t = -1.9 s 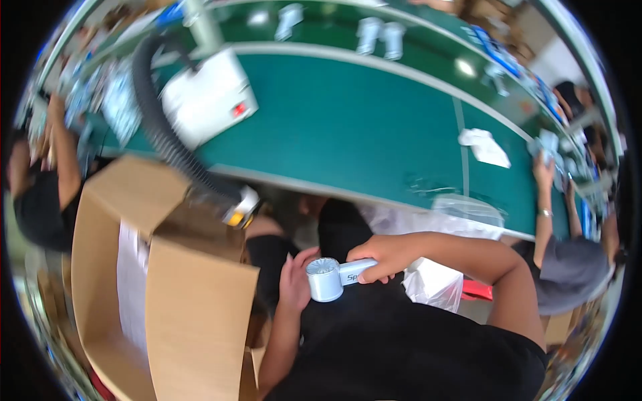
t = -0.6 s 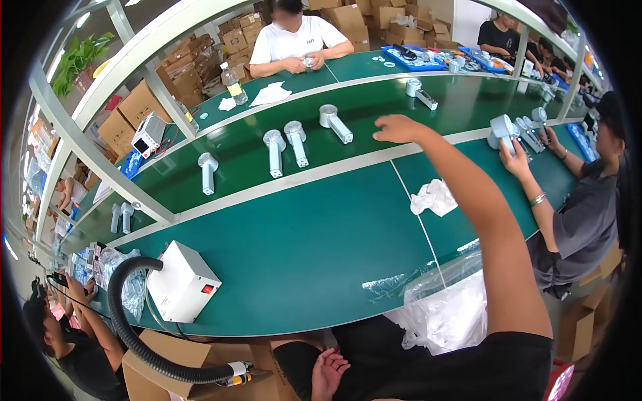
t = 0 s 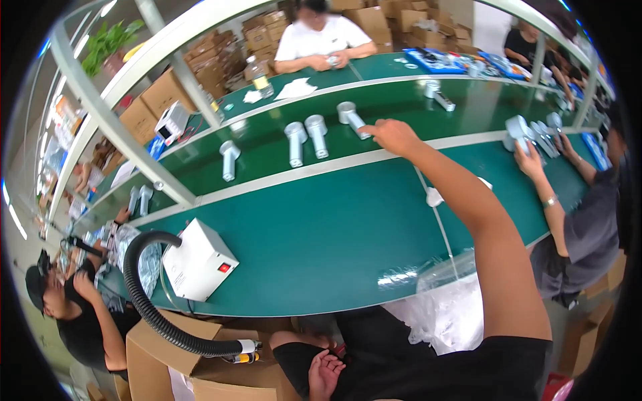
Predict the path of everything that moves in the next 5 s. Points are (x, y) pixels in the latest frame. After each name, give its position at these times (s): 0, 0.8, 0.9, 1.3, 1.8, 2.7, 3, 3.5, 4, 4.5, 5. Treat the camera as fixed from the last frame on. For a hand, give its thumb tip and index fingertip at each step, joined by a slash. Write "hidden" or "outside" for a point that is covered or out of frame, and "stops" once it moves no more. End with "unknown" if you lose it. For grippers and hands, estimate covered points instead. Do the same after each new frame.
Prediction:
left hand: (318, 358)/(328, 350) (318, 350)/(329, 342) (319, 351)/(330, 343) (316, 356)/(327, 348) (320, 361)/(332, 351) (331, 354)/(341, 346) (335, 353)/(343, 345) (320, 353)/(329, 346) (319, 347)/(329, 338) (318, 352)/(327, 344) (317, 356)/(326, 347)
right hand: (379, 141)/(362, 132) (324, 159)/(311, 146) (320, 160)/(309, 151) (294, 167)/(282, 158) (249, 167)/(237, 164) (297, 200)/(274, 206) (303, 202)/(284, 200) stops

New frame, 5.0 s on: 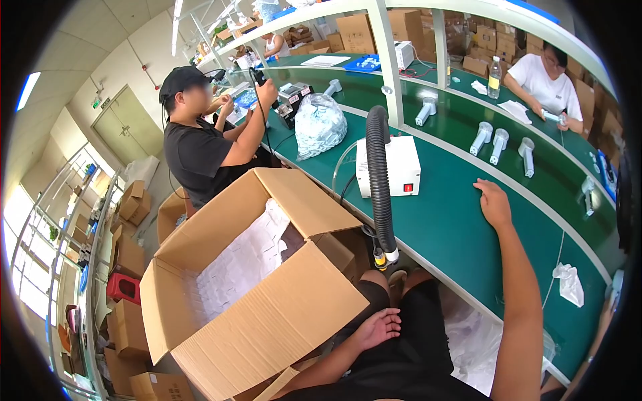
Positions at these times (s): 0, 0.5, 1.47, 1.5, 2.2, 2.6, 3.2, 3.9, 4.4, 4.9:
left hand: (385, 311)/(398, 311) (394, 309)/(406, 310) (386, 309)/(398, 309) (387, 309)/(398, 309) (388, 308)/(399, 309) (390, 308)/(400, 308) (391, 308)/(401, 309) (294, 264)/(299, 256) (327, 222)/(328, 220) (334, 225)/(330, 227)

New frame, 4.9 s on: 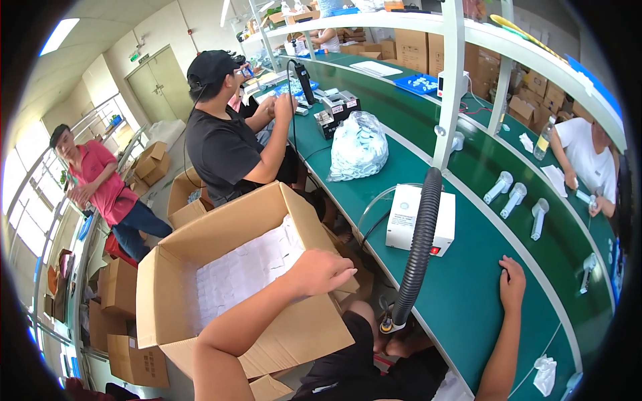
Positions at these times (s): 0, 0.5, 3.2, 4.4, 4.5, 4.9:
light blue handheld fan: hidden (572, 250) hidden (422, 309) (413, 307) (428, 309)
left hand: (350, 272)/(345, 270) (347, 271)/(346, 268) (224, 324)/(215, 311) (394, 323)/(396, 317) (385, 324)/(384, 310) (401, 325)/(398, 310)
right hand: (507, 271)/(504, 263) (507, 271)/(504, 264) (582, 322)/(582, 316) (406, 326)/(416, 317) (396, 320)/(408, 309) (408, 321)/(419, 311)

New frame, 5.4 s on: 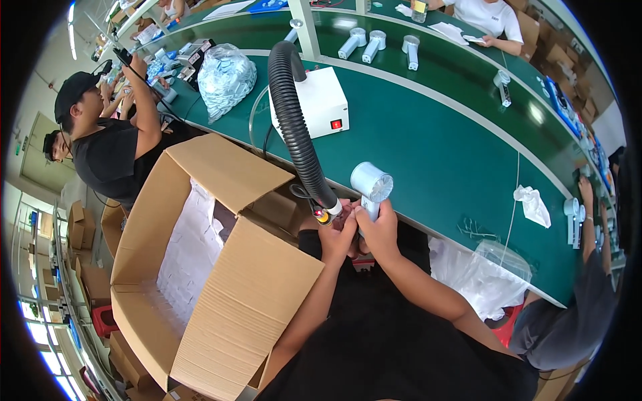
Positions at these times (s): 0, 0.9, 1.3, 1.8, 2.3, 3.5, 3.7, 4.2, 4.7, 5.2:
light blue handheld fan: (371, 190) (409, 212) (405, 212) (401, 239) (384, 288) (380, 294) (406, 286) (474, 132) (465, 78) (469, 81)
left hand: (354, 214)/(346, 203) (337, 228)/(353, 226) (341, 236)/(371, 238) (365, 244)/(394, 245) (377, 266)/(387, 261) (335, 261)/(361, 258) (335, 263)/(355, 262) (323, 265)/(341, 264) (339, 255)/(356, 252) (338, 261)/(353, 256)
right hand: (360, 209)/(364, 195) (391, 229)/(385, 208) (383, 233)/(379, 206) (387, 265)/(378, 241) (390, 289)/(395, 295) (401, 300)/(397, 283) (428, 277)/(418, 275) (479, 152)/(486, 130) (465, 87)/(470, 89) (473, 105)/(470, 91)

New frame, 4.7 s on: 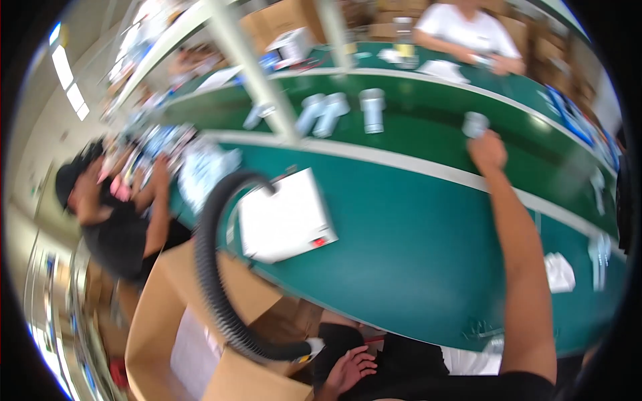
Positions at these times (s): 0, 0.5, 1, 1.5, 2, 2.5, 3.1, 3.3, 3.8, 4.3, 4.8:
light blue handheld fan: (478, 130) (482, 139) (479, 137) (461, 133) stops
left hand: (347, 352)/(366, 347) (347, 355)/(363, 349) (348, 357)/(363, 349) outside (268, 356)/(262, 341) (273, 357)/(272, 337) (277, 362)/(274, 347) (280, 354)/(277, 341) (277, 352)/(271, 339) (278, 349)/(274, 338) (276, 351)/(267, 344)
right hand: (479, 141)/(484, 141) (489, 163)/(484, 146) (482, 152)/(465, 133) (469, 175)/(467, 151) (470, 182)/(468, 168) (472, 186)/(476, 170) stops

